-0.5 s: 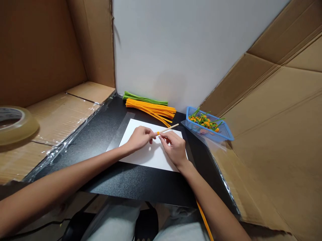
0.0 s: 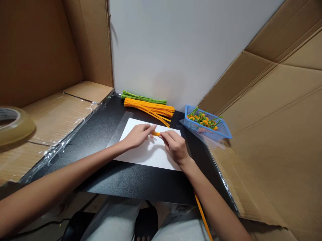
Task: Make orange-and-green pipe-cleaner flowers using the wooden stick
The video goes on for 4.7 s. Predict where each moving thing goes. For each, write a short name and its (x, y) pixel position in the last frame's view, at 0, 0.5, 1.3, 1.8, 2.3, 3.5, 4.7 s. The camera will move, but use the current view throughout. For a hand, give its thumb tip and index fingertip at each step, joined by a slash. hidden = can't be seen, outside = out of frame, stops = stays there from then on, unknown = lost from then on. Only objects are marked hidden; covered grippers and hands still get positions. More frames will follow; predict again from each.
left hand: (158, 127)/(155, 134) (155, 135)/(152, 136) (154, 134)/(150, 135) (157, 133)/(153, 142) (154, 134)/(151, 136) (156, 133)/(149, 136) (157, 135)/(152, 144)

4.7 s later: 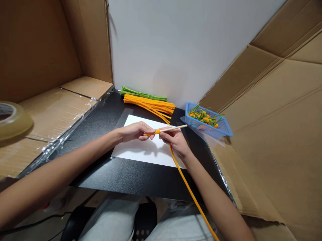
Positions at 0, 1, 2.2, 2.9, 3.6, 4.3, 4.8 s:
orange pipe cleaner: (157, 132) (157, 131) (159, 131) (159, 139) (159, 130) (160, 135) (160, 132)
left hand: (156, 132)/(152, 141) (155, 133)/(156, 133) (159, 134)/(157, 136) (164, 136)/(161, 133) (156, 133)/(158, 130) (159, 132)/(158, 129) (157, 134)/(156, 134)
right hand: (159, 134)/(157, 131) (156, 132)/(158, 131) (158, 134)/(157, 127) (160, 135)/(163, 136) (159, 135)/(158, 128) (160, 137)/(162, 135) (158, 137)/(158, 133)

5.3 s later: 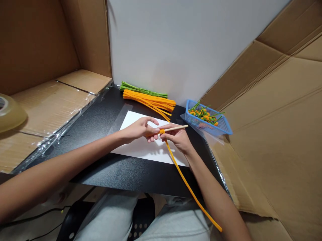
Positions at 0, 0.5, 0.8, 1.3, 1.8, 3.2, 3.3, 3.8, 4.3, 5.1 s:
wooden stick: (169, 130) (168, 129) (166, 127) (167, 127) (166, 127) (167, 126) (167, 126) (164, 124) (165, 125) (166, 127)
orange pipe cleaner: (162, 132) (159, 132) (159, 128) (159, 128) (161, 127) (162, 127) (161, 127) (158, 126) (161, 127) (161, 127)
right hand: (160, 137)/(159, 129) (160, 132)/(161, 133) (158, 134)/(159, 129) (160, 133)/(161, 128) (160, 131)/(160, 127) (160, 129)/(163, 127) (160, 130)/(163, 127) (160, 128)/(160, 124) (160, 131)/(160, 124) (160, 132)/(161, 129)

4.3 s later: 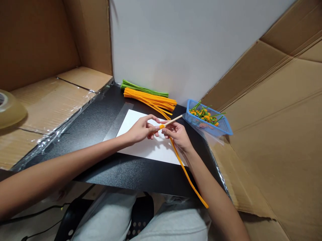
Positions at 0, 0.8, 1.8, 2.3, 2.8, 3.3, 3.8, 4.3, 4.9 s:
wooden stick: (166, 124) (167, 126) stops
left hand: (163, 127)/(160, 124) (158, 128)/(159, 127) (159, 132)/(161, 126) (160, 129)/(161, 122) (163, 133)/(161, 126) (161, 131)/(160, 132) (160, 132)/(158, 128) (163, 129)/(159, 137) (162, 130)/(158, 131)

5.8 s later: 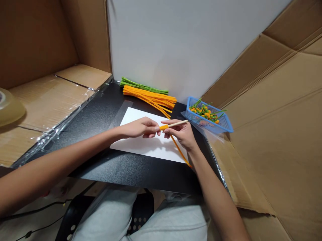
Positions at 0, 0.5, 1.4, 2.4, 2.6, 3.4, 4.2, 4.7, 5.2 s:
wooden stick: (168, 127) (165, 126) (165, 123) (166, 123) (165, 123) (165, 123) (163, 123) (160, 127) (162, 127)
orange pipe cleaner: (163, 128) (159, 131) (159, 125) (160, 126) (161, 124) (161, 124) (162, 124) (154, 130) (160, 128)
left hand: (162, 129)/(157, 136) (163, 137)/(161, 129) (163, 128)/(159, 125) (163, 131)/(158, 128) (160, 128)/(156, 129) (161, 128)/(157, 129) (160, 129)/(158, 128) (161, 122)/(160, 136) (166, 132)/(158, 131)
right hand: (164, 131)/(161, 123) (162, 127)/(163, 128) (163, 126)/(165, 126) (164, 125)/(164, 125) (164, 125)/(162, 122) (165, 122)/(164, 124) (163, 123)/(163, 124) (165, 125)/(161, 124) (165, 121)/(166, 126)

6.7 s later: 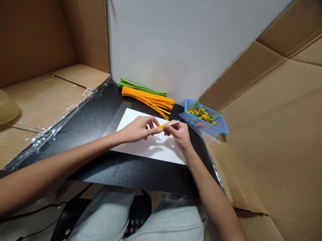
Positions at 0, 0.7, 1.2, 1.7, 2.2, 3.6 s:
wooden stick: (160, 127) (161, 128) (160, 126) (160, 126) (156, 133) (154, 129)
orange pipe cleaner: (159, 127) (162, 128) (160, 126) (160, 126) (156, 133) (153, 128)
left hand: (163, 131)/(159, 131) (163, 132)/(158, 135) (155, 126)/(151, 131) (156, 130)/(154, 126) (151, 131)/(148, 134) (142, 124)/(138, 125)
right hand: (164, 126)/(164, 128) (163, 129)/(162, 128) (160, 131)/(159, 125) (161, 128)/(160, 132) (156, 135)/(162, 138) (159, 133)/(165, 136)

